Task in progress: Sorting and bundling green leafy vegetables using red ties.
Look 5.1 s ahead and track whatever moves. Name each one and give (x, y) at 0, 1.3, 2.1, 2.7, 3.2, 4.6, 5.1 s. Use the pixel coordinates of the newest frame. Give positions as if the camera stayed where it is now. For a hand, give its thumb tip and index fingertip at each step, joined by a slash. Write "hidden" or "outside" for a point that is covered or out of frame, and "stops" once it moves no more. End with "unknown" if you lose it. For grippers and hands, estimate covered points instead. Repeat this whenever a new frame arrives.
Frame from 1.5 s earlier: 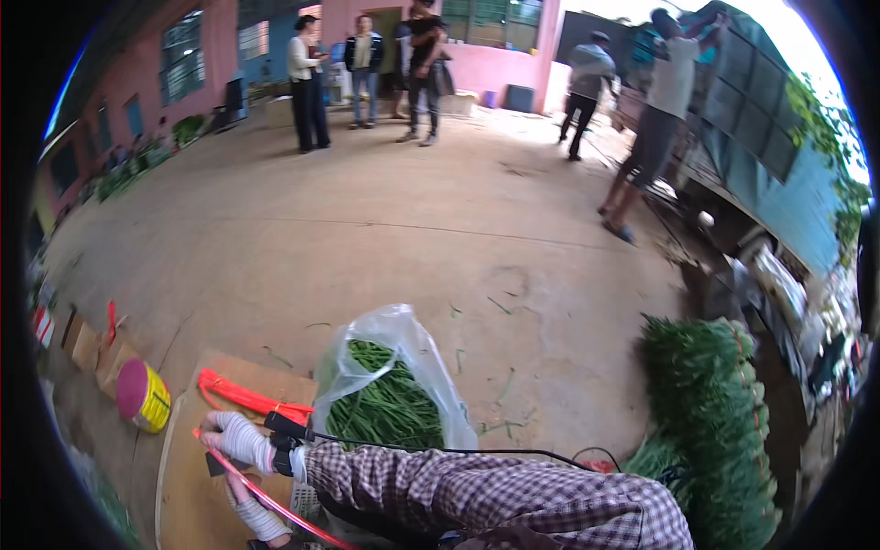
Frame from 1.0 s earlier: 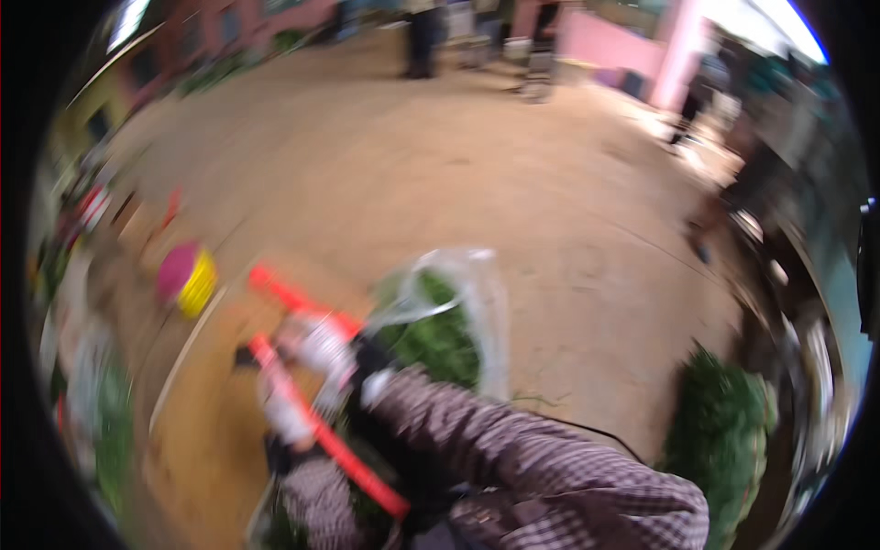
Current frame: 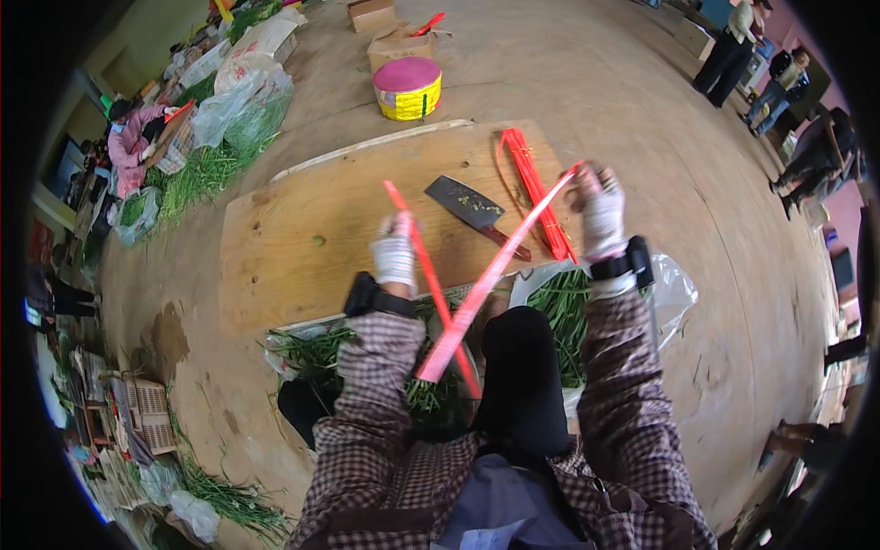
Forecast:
red tie strip: (435, 289) (383, 239) (402, 235) stops
red tie strip: (495, 269) (513, 208) stops
clear plastic bag of greens: (591, 313) (591, 313) (601, 311) (618, 330) (618, 375) (618, 366) (641, 386)
left hand: (403, 207)/(411, 212) (397, 254)/(393, 232) (606, 313)/(610, 295) (594, 314)/(606, 289) (593, 321)/(602, 314) (569, 304)/(561, 299) (617, 393)/(641, 350)
right hand: (582, 161)/(579, 165) (498, 240)/(504, 224) (575, 350)/(577, 331) (566, 453)/(566, 448) (573, 457)/(575, 459) (545, 419)/(546, 418) (632, 454)/(628, 459)

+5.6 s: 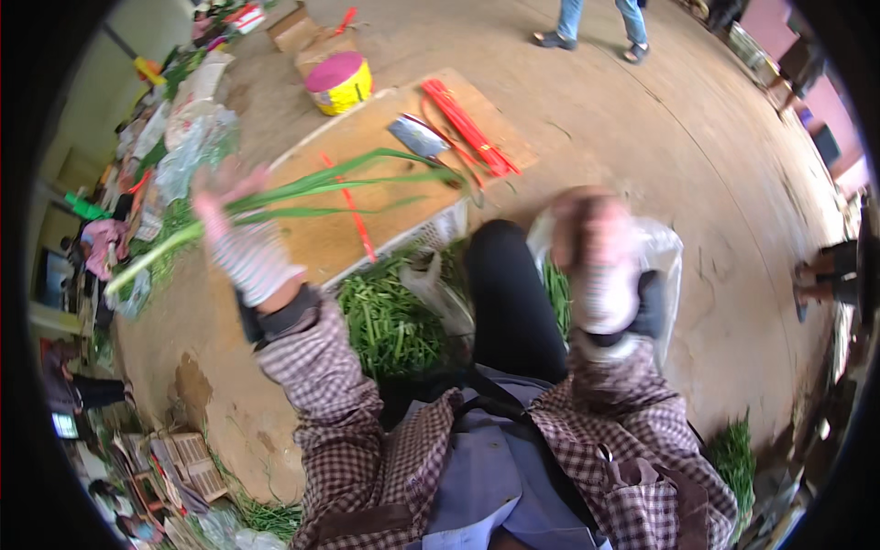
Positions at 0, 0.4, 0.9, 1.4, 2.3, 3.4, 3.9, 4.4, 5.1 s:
clear plastic bag of greens: (646, 282) (646, 282) (646, 282) (635, 245) (624, 172) (593, 244) (598, 262) (593, 252) (592, 268)
single green stalk: (261, 203) (230, 259) (711, 332) hidden hidden hidden hidden hidden hidden
left hand: (200, 199)/(212, 163) (246, 235)/(266, 176) (609, 307)/(625, 288) (574, 165)/(573, 164) (561, 157)/(555, 151) (574, 255)/(518, 220) (552, 218)/(555, 222) (534, 178)/(511, 172) (587, 207)/(593, 183)
right hand: (601, 212)/(562, 216) (370, 311)/(389, 203) (727, 349)/(720, 338) (599, 288)/(602, 287) (551, 231)/(567, 223) (618, 273)/(644, 248) (655, 205)/(649, 206) (678, 200)/(689, 200) (665, 238)/(683, 215)

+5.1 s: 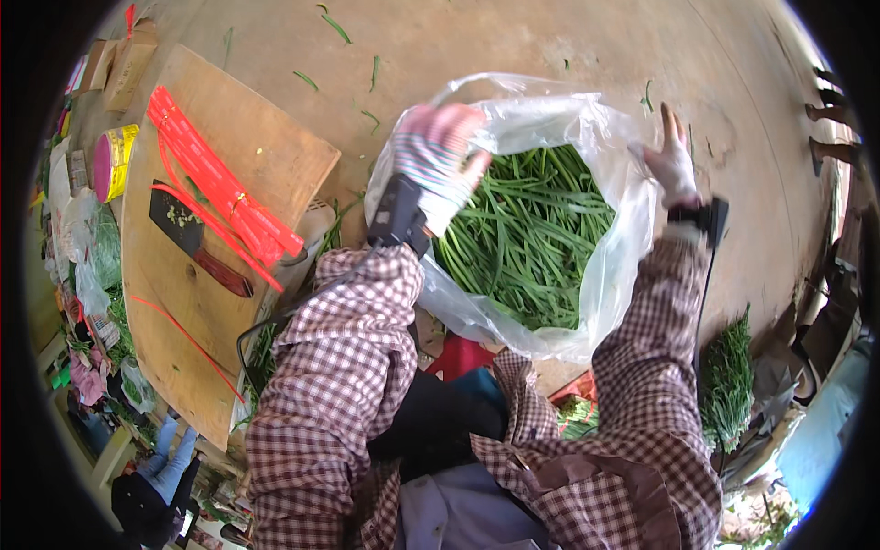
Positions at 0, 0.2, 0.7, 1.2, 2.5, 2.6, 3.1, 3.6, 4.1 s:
bunch of long green leafy stalks: hidden hidden hidden (460, 206) (511, 240) (507, 240) (490, 220) (533, 238) (552, 269)
left hand: (480, 150)/(476, 114) (512, 275)/(504, 253) (455, 199)/(423, 177) (443, 210)/(439, 208) (467, 220)/(467, 200) (469, 222)/(469, 201) (466, 214)/(461, 201) (503, 184)/(497, 191) (498, 188)/(505, 179)
right hand: (636, 140)/(665, 102) (609, 247)/(615, 234) (498, 240)/(505, 216) (444, 222)/(466, 189) (509, 235)/(511, 211) (499, 238)/(501, 214) (478, 227)/(483, 180) (514, 227)/(525, 200) (546, 277)/(556, 255)

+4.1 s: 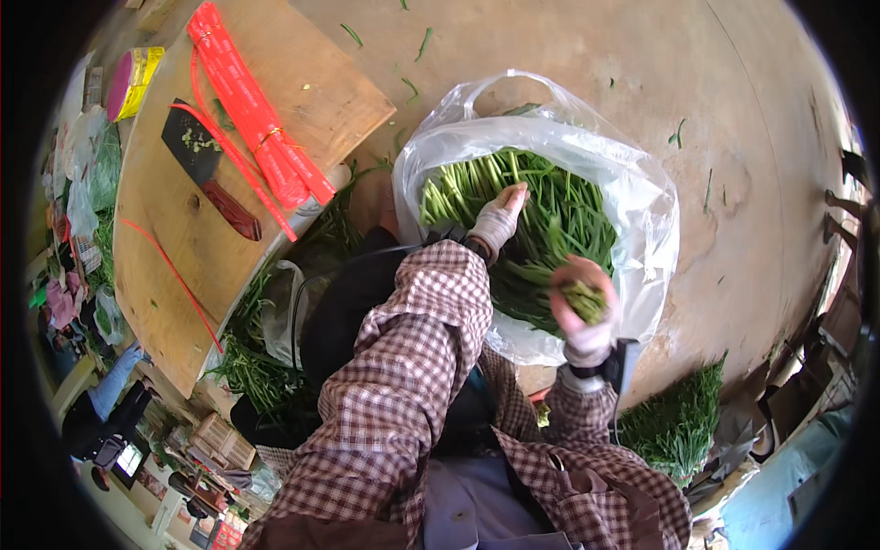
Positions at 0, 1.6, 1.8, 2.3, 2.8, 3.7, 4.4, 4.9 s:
bunch of long green leafy stalks: (564, 282) (662, 408) (792, 433) hidden (114, 504) hidden (93, 245) hidden
left hand: (519, 189)/(526, 182) (503, 193)/(504, 201) (500, 185)/(494, 192) (501, 502)/(641, 504) unknown
right hand: (556, 288)/(572, 269) (710, 504)/(721, 476) (748, 499)/(766, 472) outside outside (95, 354)/(87, 334) (134, 213)/(144, 215) unknown

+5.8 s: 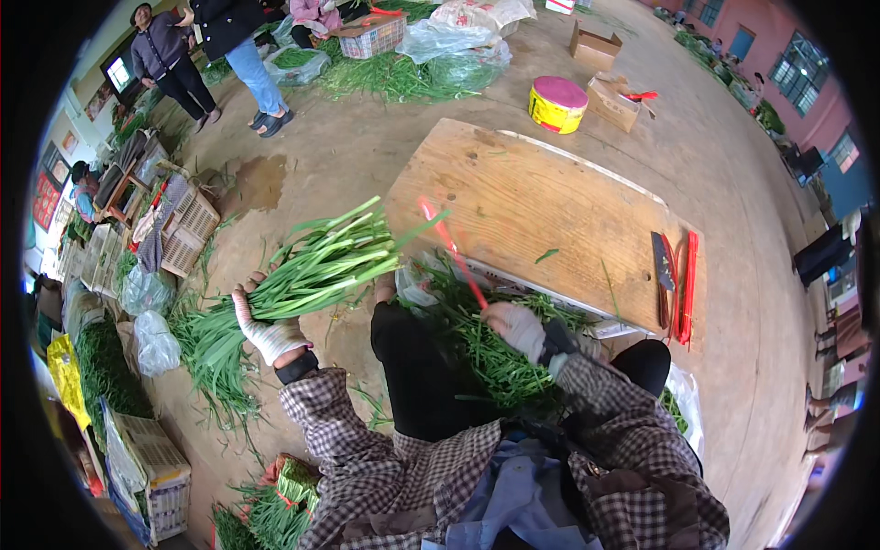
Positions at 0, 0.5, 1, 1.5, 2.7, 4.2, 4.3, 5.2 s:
red tie strip: (454, 254) (549, 215) stops
bunch of long green leafy stalks: (282, 291) (296, 281) (308, 286) (463, 268) (701, 231) (378, 303) (365, 307) (383, 336)
left hand: (231, 289)/(242, 286) (236, 275)/(253, 273) (262, 266)/(277, 260) (463, 275)/(464, 218) (679, 276)/(674, 249) (310, 270)/(312, 220) (295, 277)/(294, 227) (312, 327)/(314, 284)
right hand: (496, 316)/(491, 310) (546, 256)/(544, 249) (585, 294)/(595, 286) (627, 314)/(638, 272) (678, 232)/(683, 221) (627, 331)/(620, 339) (609, 329)/(605, 332) (604, 337)/(586, 339)

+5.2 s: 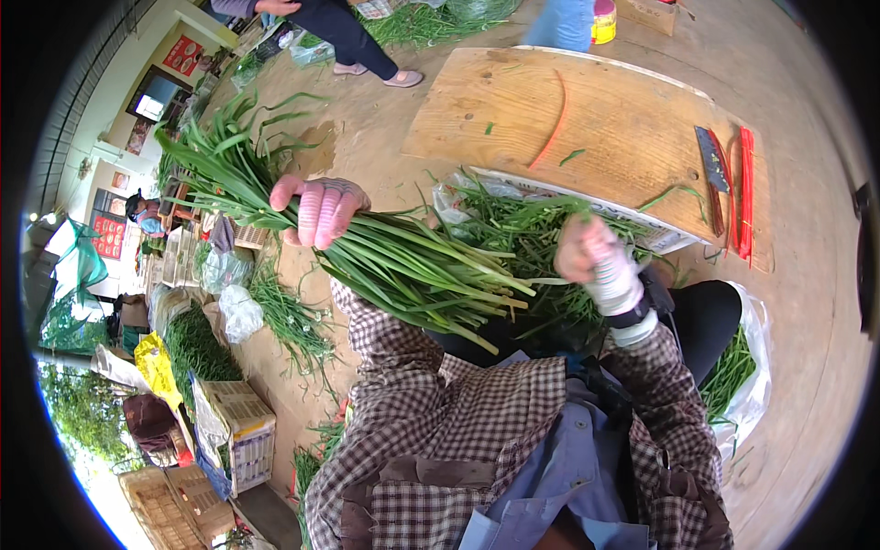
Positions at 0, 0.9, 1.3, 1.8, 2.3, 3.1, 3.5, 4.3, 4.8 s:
bunch of long green leafy stalks: (344, 234) (355, 238) (376, 223) (348, 205) (354, 202) (409, 136) (415, 143) (389, 141) (378, 135)
left hand: (287, 234)/(274, 198) (296, 232)/(281, 197) (323, 203)/(320, 160) (279, 172)/(278, 149) (289, 169)/(287, 139) (392, 90)/(402, 96) (386, 96)/(393, 101) (359, 92)/(369, 102) (336, 94)/(345, 101)
right hand: (604, 228)/(585, 232) (548, 264)/(531, 246) (511, 294)/(489, 278) (574, 289)/(570, 273) (501, 262)/(491, 235) (504, 204)/(517, 164) (576, 237)/(574, 245) (564, 220)/(567, 211) (559, 262)/(567, 240)

